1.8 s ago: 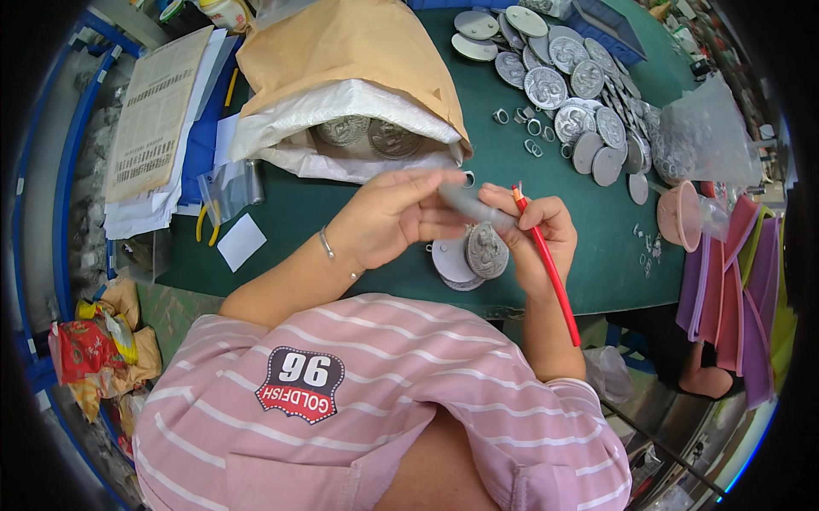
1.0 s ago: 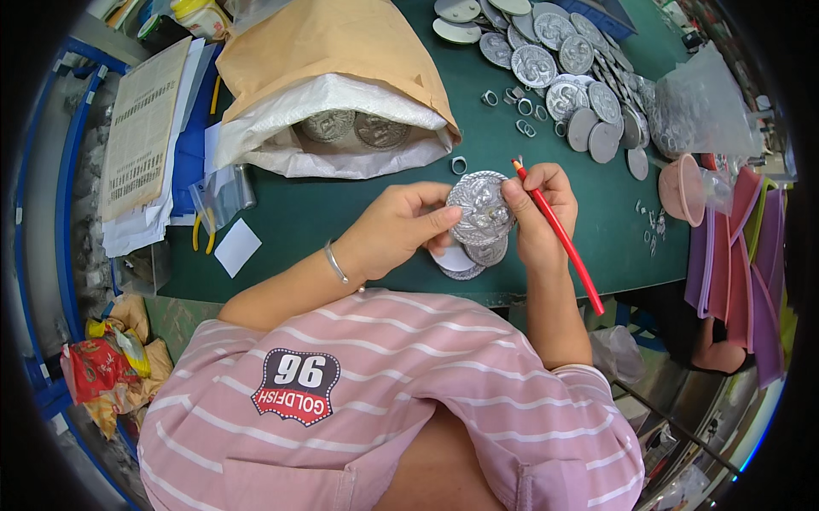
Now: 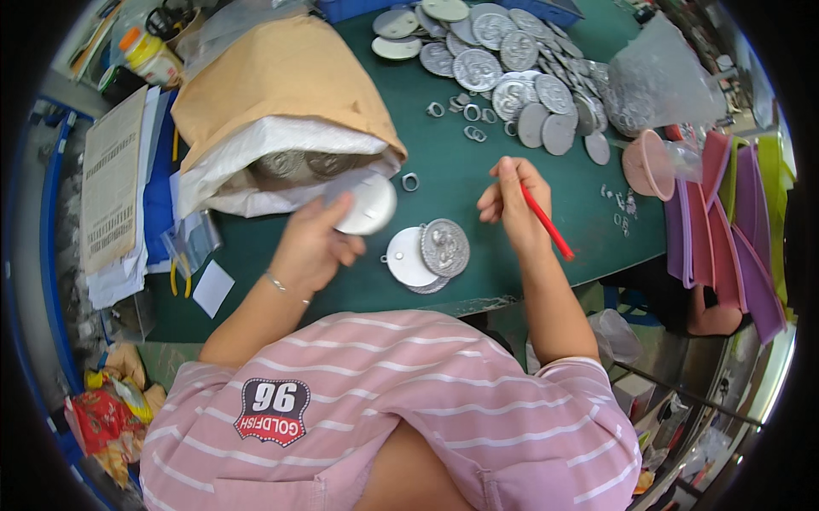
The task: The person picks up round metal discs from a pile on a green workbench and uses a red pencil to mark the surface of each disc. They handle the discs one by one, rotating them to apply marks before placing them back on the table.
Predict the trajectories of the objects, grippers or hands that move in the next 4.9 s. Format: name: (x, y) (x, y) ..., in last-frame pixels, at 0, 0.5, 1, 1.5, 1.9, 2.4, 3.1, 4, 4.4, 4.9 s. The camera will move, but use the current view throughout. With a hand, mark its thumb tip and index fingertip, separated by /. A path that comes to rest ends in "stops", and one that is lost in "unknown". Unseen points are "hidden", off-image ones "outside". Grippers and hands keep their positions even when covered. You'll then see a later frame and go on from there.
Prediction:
red pencil: (545, 221) (551, 147) (538, 239) (492, 260) (509, 250) (520, 258) (515, 260) (519, 246) (522, 243) (491, 255)
embossed silver metal disc: (558, 134) (560, 130) (470, 184) (421, 206) (408, 226) (413, 235) (413, 237) (408, 236) (403, 225) (406, 207)
left hand: (346, 194)/(358, 197) (304, 144)/(315, 133) (436, 220)/(431, 187) (417, 221)/(413, 207) (412, 227)/(408, 215) (416, 235)/(410, 228) (417, 241)/(410, 232) (413, 235)/(406, 230) (405, 223)/(400, 216) (401, 219)/(398, 191)
right hand: (505, 158)/(495, 175) (547, 140)/(569, 134) (508, 179)/(531, 194) (454, 210)/(488, 213) (487, 183)/(476, 170) (474, 205)/(478, 218) (465, 203)/(471, 221) (474, 196)/(477, 209) (492, 195)/(480, 196) (430, 215)/(473, 206)

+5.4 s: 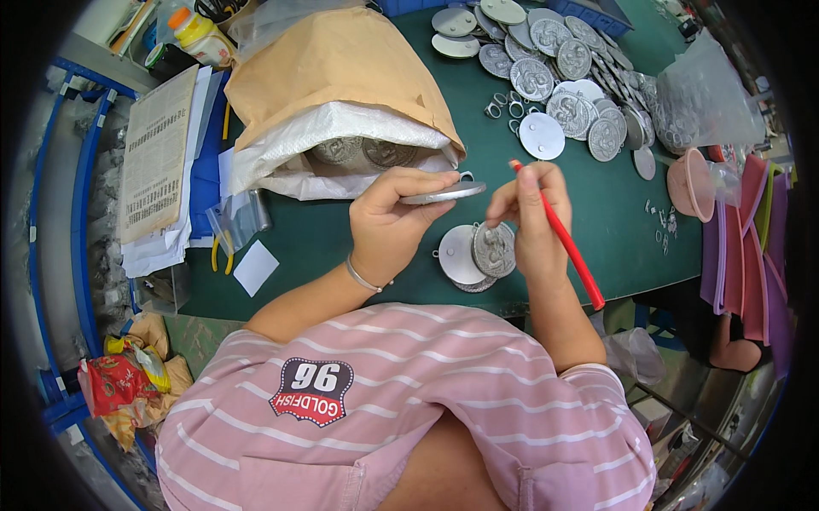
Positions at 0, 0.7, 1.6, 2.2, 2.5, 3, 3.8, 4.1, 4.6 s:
red pencil: (562, 234) (544, 261) (561, 264) (547, 250) (542, 250) (543, 259) (558, 255) (536, 258) (543, 237)
embossed silver metal disc: (444, 193) (433, 187) (439, 198) (444, 199) (465, 185) (470, 202) (475, 202) (461, 212) (454, 190)
left hand: (449, 205)/(445, 191) (437, 197)/(441, 178) (441, 215)/(441, 194) (447, 219)/(452, 207) (461, 227)/(440, 153) (447, 215)/(439, 198) (441, 188)/(459, 192) (440, 189)/(460, 185) (419, 179)/(432, 149)
right hand: (516, 173)/(520, 180) (510, 198)/(511, 172) (510, 205)/(515, 219) (497, 186)/(501, 194) (496, 193)/(522, 200) (500, 210)/(526, 218) (503, 211)/(533, 216) (492, 215)/(519, 215) (497, 190)/(513, 191)

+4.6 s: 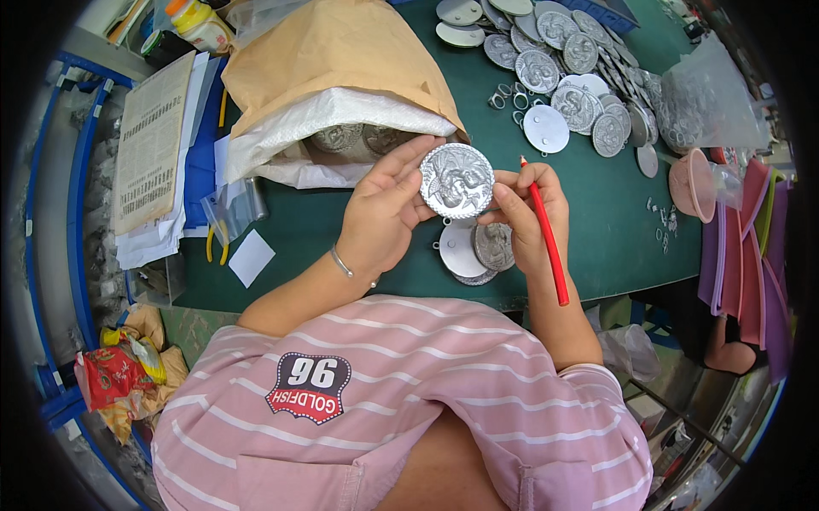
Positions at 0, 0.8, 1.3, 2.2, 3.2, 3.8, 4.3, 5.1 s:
red pencil: (546, 231) (551, 170) (563, 153) (525, 261) (540, 257) (551, 249) (548, 249) (592, 250)
embossed silver metal disc: (545, 129) (545, 128) (578, 110) (456, 193) (455, 205) (454, 213) (461, 203) (460, 198)
left hand: (421, 169)/(435, 138) (302, 91)/(322, 81) (421, 162)/(433, 166) (463, 211)/(461, 183) (461, 226)/(459, 206) (464, 225)/(453, 208) (469, 225)/(462, 205) (453, 210)/(447, 194)
right hand: (500, 182)/(517, 184) (539, 151)/(564, 142) (570, 126)/(582, 132) (494, 211)/(530, 211) (482, 215)/(508, 205) (486, 212)/(514, 190) (491, 201)/(522, 189) (534, 205)/(523, 206)

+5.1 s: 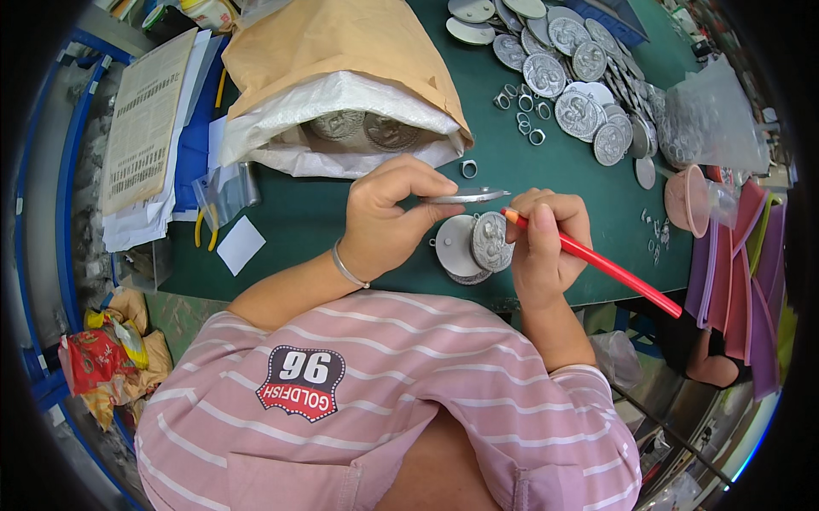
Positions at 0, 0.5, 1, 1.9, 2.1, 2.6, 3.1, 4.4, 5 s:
red pencil: (594, 258) (593, 241) (590, 240) (581, 222) (583, 232) (564, 237) (577, 225) (550, 267) (549, 261)
embossed silver metal disc: (466, 197) (464, 200) (462, 202) (450, 212) (451, 212) (444, 219) (448, 215) (473, 198) (475, 200)
left hand: (454, 208)/(450, 191) (451, 212)/(452, 198) (453, 214)/(454, 198) (458, 219)/(461, 206) (461, 219)/(462, 205) (456, 221)/(452, 212) (460, 223)/(457, 210) (454, 211)/(453, 195) (458, 217)/(454, 199)
right hand: (540, 209)/(528, 209) (517, 194)/(514, 210) (514, 194)/(513, 212) (496, 192)/(497, 212) (504, 192)/(502, 210) (473, 200)/(479, 218) (502, 189)/(500, 209) (496, 220)/(535, 213) (498, 203)/(538, 203)

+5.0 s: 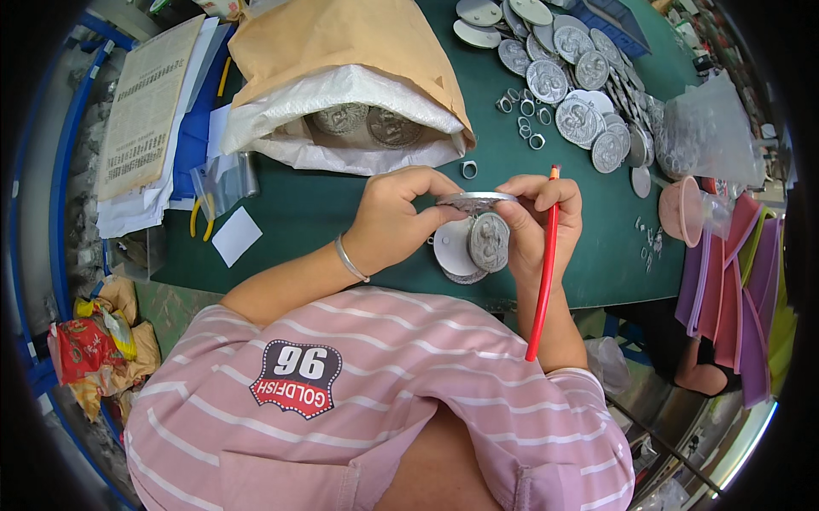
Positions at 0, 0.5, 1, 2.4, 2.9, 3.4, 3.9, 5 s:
red pencil: (546, 263) (535, 259) (520, 259) (547, 255) (589, 253) (569, 149) (576, 155) (522, 254)
embossed silver metal disc: (476, 201) (468, 197) (462, 204) (462, 170) (428, 177) hidden hidden hidden
embossed silver metal disc: (577, 121) (577, 121) (577, 121) (577, 121) (577, 121) (577, 121) (577, 129) (469, 185)
left hand: (458, 217)/(455, 199) (450, 206)/(452, 193) (460, 214)/(445, 150) (409, 133)/(467, 155) (381, 142)/(433, 151) (358, 89)/(373, 83) (454, 177)/(459, 168) (451, 196)/(450, 171)
right hand: (499, 205)/(539, 206) (497, 205)/(529, 206) (485, 208)/(509, 210) (510, 186)/(535, 197) (555, 186)/(563, 201) (575, 133)/(596, 137) (577, 131)/(599, 143) (497, 202)/(538, 202)

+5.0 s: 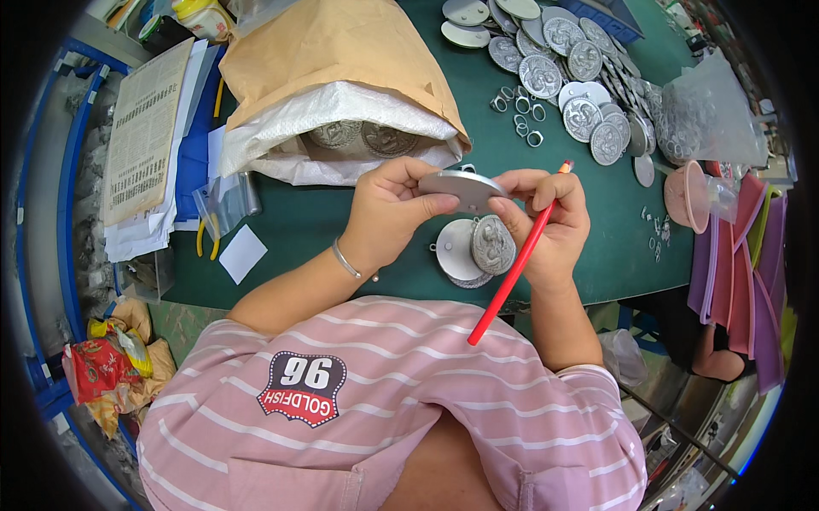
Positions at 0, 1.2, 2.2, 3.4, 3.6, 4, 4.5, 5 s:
red pencil: (523, 255) (527, 246) (529, 243) (558, 270) (559, 270) (561, 270) (546, 273) (560, 223)
left hand: (449, 201)/(445, 176) (456, 213)/(451, 194) (456, 213)/(453, 195) (451, 215)/(452, 205) (450, 214)/(452, 205) (447, 211)/(449, 202) (449, 213)/(452, 203) (443, 195)/(449, 180)
right hand: (495, 205)/(536, 202) (493, 194)/(508, 182) (502, 201)/(533, 192) (506, 224)/(513, 225) (510, 224)/(516, 226) (503, 224)/(510, 227) (489, 228)/(495, 230) (511, 174)/(521, 176)

